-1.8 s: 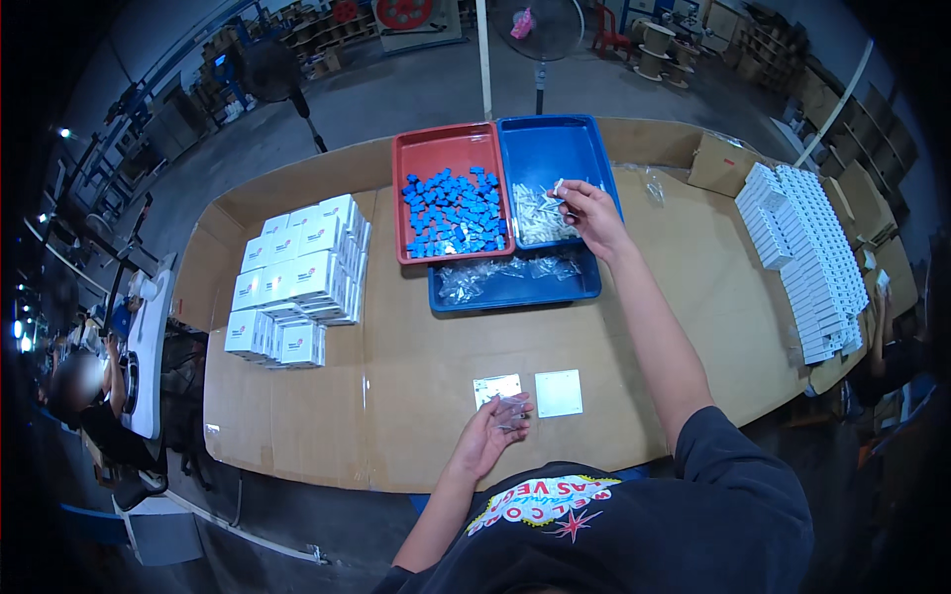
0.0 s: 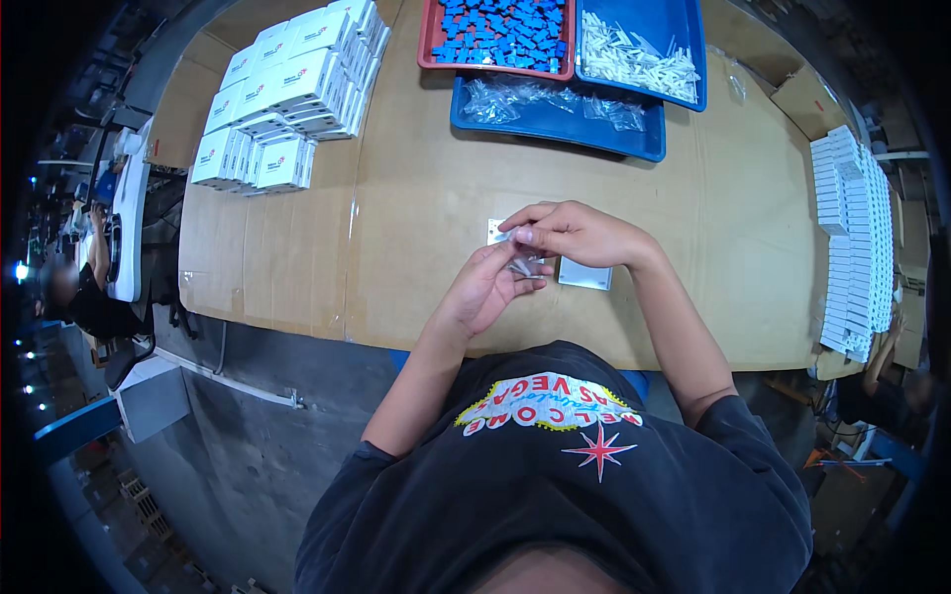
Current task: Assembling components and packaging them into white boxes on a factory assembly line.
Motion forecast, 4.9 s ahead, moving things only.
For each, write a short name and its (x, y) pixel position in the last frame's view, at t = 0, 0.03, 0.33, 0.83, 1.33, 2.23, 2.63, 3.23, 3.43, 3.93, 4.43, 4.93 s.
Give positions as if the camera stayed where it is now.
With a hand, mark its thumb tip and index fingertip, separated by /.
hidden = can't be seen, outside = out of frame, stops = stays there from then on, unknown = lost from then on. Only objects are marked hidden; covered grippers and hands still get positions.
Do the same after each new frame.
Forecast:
white plastic wall plug: (505, 236) (508, 234) (505, 240) (517, 269) (522, 280) (509, 275) (513, 276) (520, 277) (526, 269) (532, 265) stops
white plastic wall plug: hidden hidden hidden hidden hidden hidden hidden (649, 25) (625, 102) (568, 222) (539, 229) (529, 233)
left hand: (508, 237)/(536, 242) (508, 236)/(537, 240) (509, 237)/(538, 239) (507, 236)/(536, 242) (511, 244)/(543, 252) (498, 243)/(531, 249) (503, 242)/(535, 249) (509, 243)/(541, 250) (514, 236)/(547, 241) (521, 228)/(555, 236) (527, 233)/(554, 242) (531, 235)/(558, 241)
right hand: (521, 238)/(517, 250) (522, 236)/(517, 249) (520, 237)/(520, 253) (534, 213)/(526, 221) (610, 38)/(608, 37) (618, 33)/(620, 26) (622, 34)/(624, 31) (660, 30)/(650, 24) (632, 103)/(628, 98) (572, 225)/(571, 217) (555, 238)/(545, 241) (542, 230)/(537, 242)

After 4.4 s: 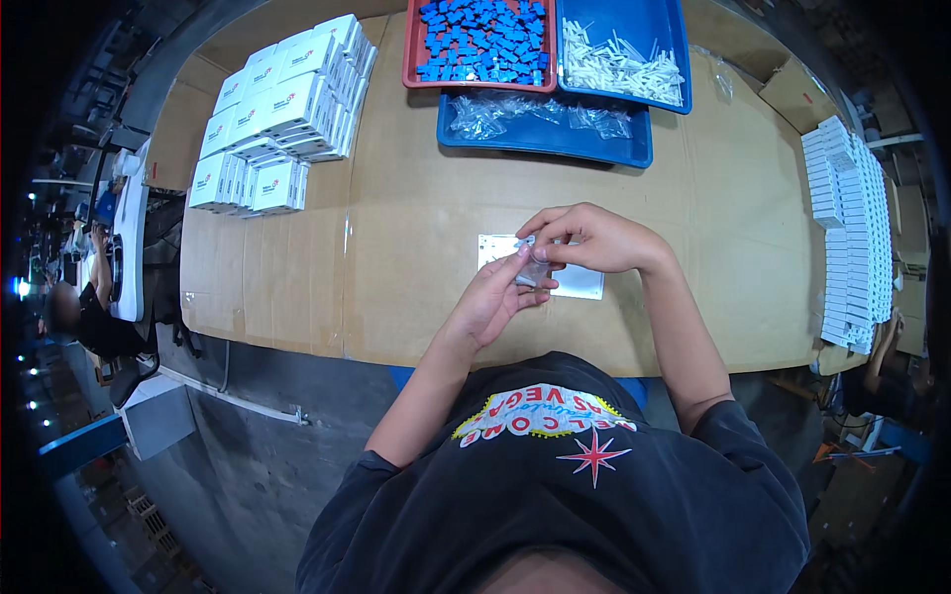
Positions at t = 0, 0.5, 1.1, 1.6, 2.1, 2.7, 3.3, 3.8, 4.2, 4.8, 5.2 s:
white plastic wall plug: hidden hidden hidden hidden hidden (623, 97) (548, 235) (530, 250) hidden hidden hidden
left hand: (517, 246)/(545, 254) (520, 247)/(549, 252) (519, 242)/(548, 245) (509, 258)/(540, 260) (511, 264)/(540, 266) (502, 246)/(539, 247) (513, 240)/(547, 246) (515, 249)/(544, 256) (516, 245)/(546, 249) (514, 259)/(540, 255) (530, 282)/(547, 263)
right hand: (544, 250)/(534, 253) (530, 243)/(527, 255) (530, 239)/(521, 252) (615, 90)/(609, 83) (613, 60)/(617, 59) (632, 103)/(620, 101) (564, 232)/(560, 225) (544, 261)/(533, 263) (541, 242)/(530, 251) (602, 127)/(596, 123) (629, 72)/(623, 68)

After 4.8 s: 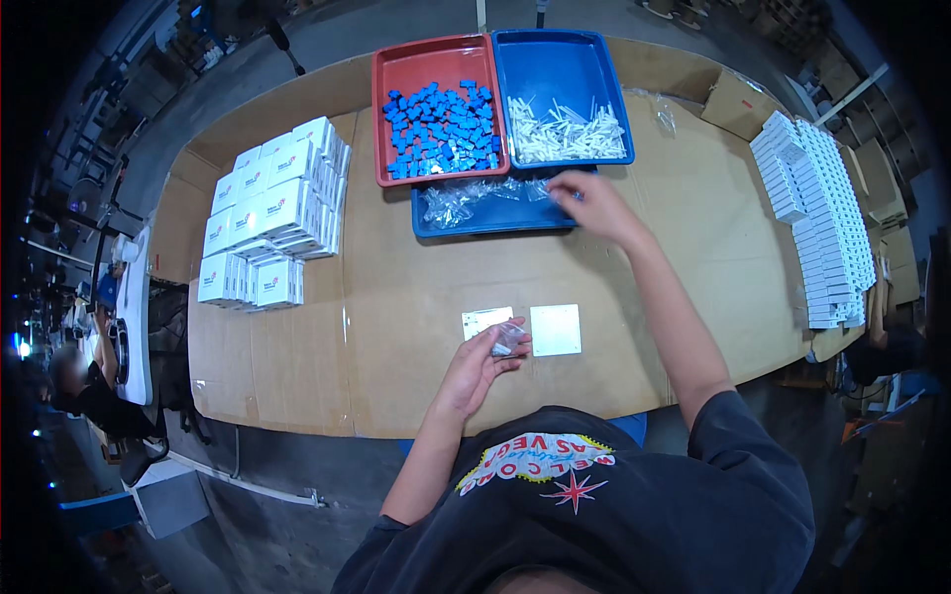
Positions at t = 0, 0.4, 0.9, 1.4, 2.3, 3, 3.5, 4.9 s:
white plastic wall plug: hidden hidden (578, 82) (574, 172) (505, 314) hidden hidden hidden
left hand: (495, 330)/(518, 323) (511, 348)/(524, 329) (483, 328)/(509, 321) (493, 330)/(515, 319) (484, 318)/(512, 317) (484, 320)/(509, 320) (482, 319)/(509, 316) (483, 319)/(486, 315)
right hand: (554, 196)/(549, 193) (574, 135)/(568, 132) (583, 87)/(572, 88) (583, 165)/(573, 168) (518, 310)/(510, 308) (513, 328)/(508, 326) (520, 313)/(517, 308) (505, 314)/(503, 310)

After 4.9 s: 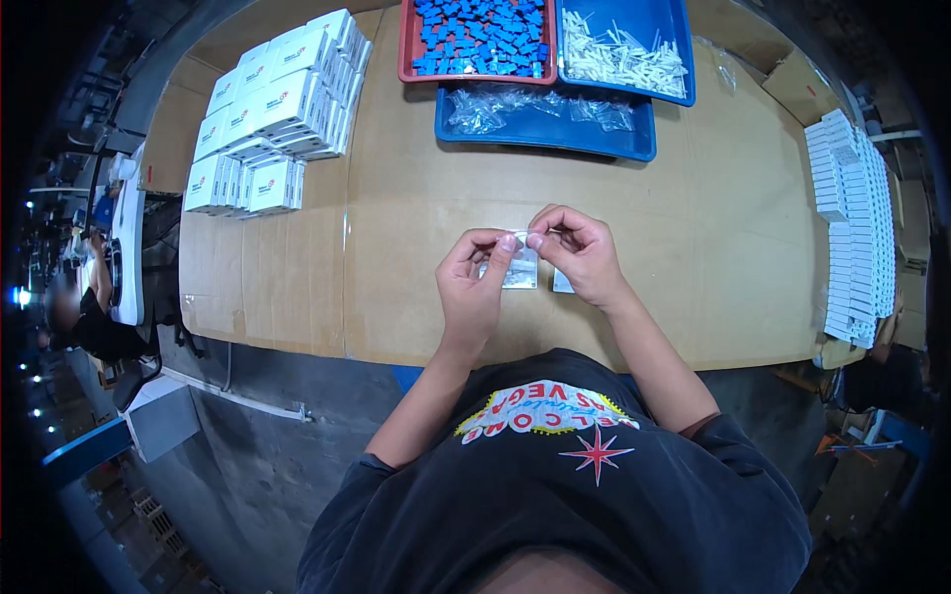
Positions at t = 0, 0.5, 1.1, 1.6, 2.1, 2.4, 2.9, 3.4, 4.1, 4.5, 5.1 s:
small clear plastic bag: (519, 255) (522, 252) (522, 251) (517, 249) (515, 245) (522, 254) (528, 244) (533, 242) (531, 247) (513, 243) (506, 245)
left hand: (506, 241)/(510, 237) (515, 245)/(514, 235) (512, 245)/(511, 231) (509, 244)/(510, 233) (488, 227)/(506, 226) (504, 244)/(523, 248) (503, 240)/(506, 240) (514, 250)/(510, 233) (521, 258)/(513, 231) (508, 250)/(499, 228) (510, 254)/(504, 221)
right hand: (532, 240)/(530, 235) (532, 243)/(529, 236) (529, 239)/(525, 233) (529, 240)/(525, 235) (539, 244)/(538, 239) (545, 251)/(535, 243) (531, 255)/(533, 230) (530, 257)/(524, 220) (532, 257)/(520, 219) (528, 243)/(525, 209) (530, 246)/(519, 224)

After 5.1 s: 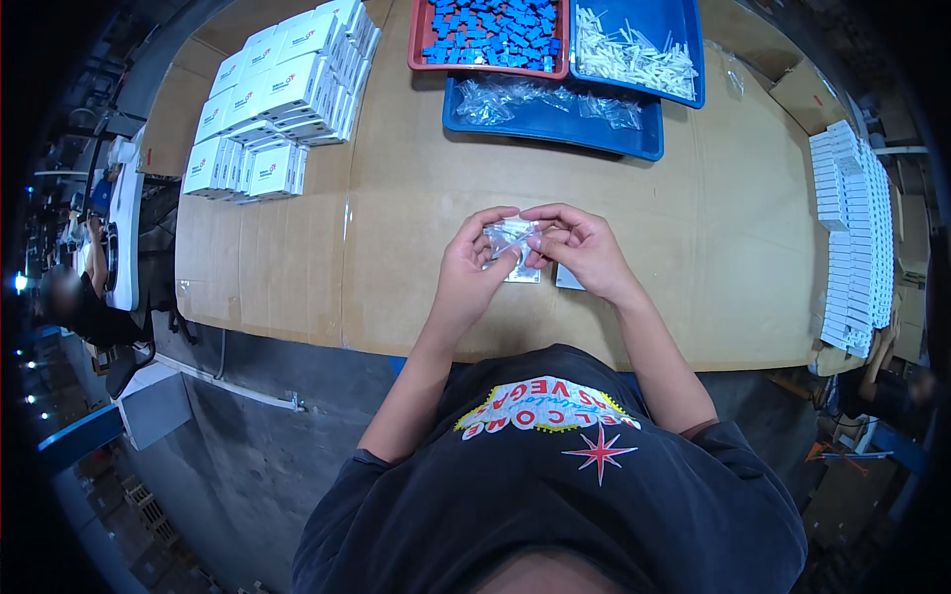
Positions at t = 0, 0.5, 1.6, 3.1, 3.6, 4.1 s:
small clear plastic bag: (510, 238) (511, 236) (511, 260) stops
white square box base: (519, 267) (519, 267) (519, 267) (506, 253) (511, 249) (514, 246)
blue terminal connector: hidden hidden hidden hidden outside (551, 124)
left hand: (514, 246)/(509, 213) (507, 246)/(508, 227) (496, 276)/(494, 261) (514, 283)/(493, 236) stops
right hand: (534, 239)/(524, 216) (534, 241)/(525, 221) (533, 268)/(531, 262) outside (567, 15)/outside (562, 131)/(556, 104)

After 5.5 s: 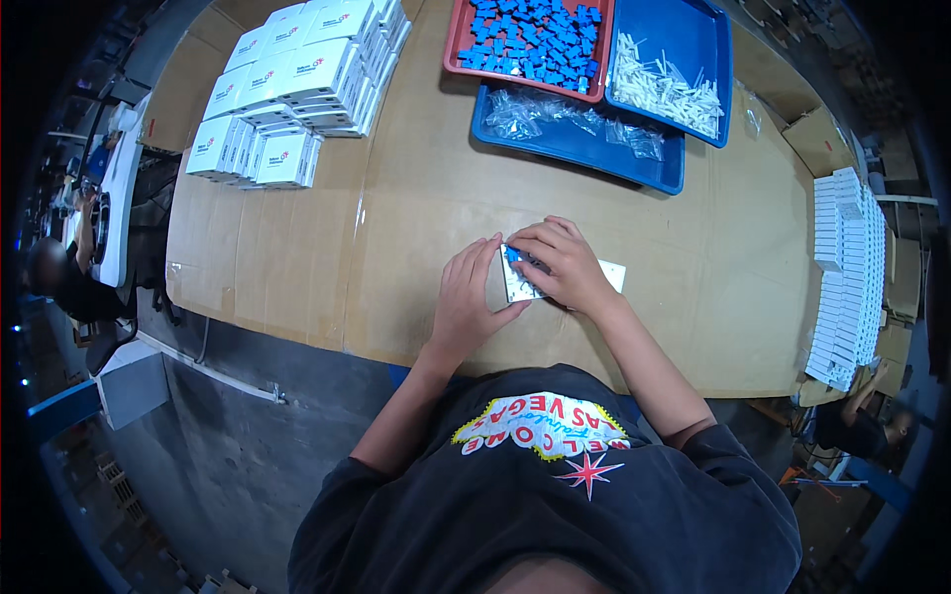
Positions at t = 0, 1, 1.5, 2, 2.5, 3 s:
small clear plastic bag: (523, 282) (523, 282) (523, 282) (531, 265) (506, 271) (513, 281)
white square box base: (522, 275) (515, 270) (531, 266) (529, 258) (503, 268) (511, 278)
white square box lid: (609, 278) (609, 278) (609, 278) (604, 292) (604, 259) (657, 247)
blue terminal connector: (514, 255) (517, 246) (519, 241) (517, 230) (514, 260) (538, 296)
left hand: (522, 301)/(499, 238) (517, 301)/(500, 238) (516, 300)/(494, 240) (528, 299)/(503, 239) (483, 266)/(469, 228) (466, 248)/(536, 247)
right hand: (522, 267)/(515, 247) (510, 285)/(512, 251) (581, 276)/(577, 244) (604, 306)/(602, 291) (597, 271)/(620, 242) (688, 244)/(643, 200)

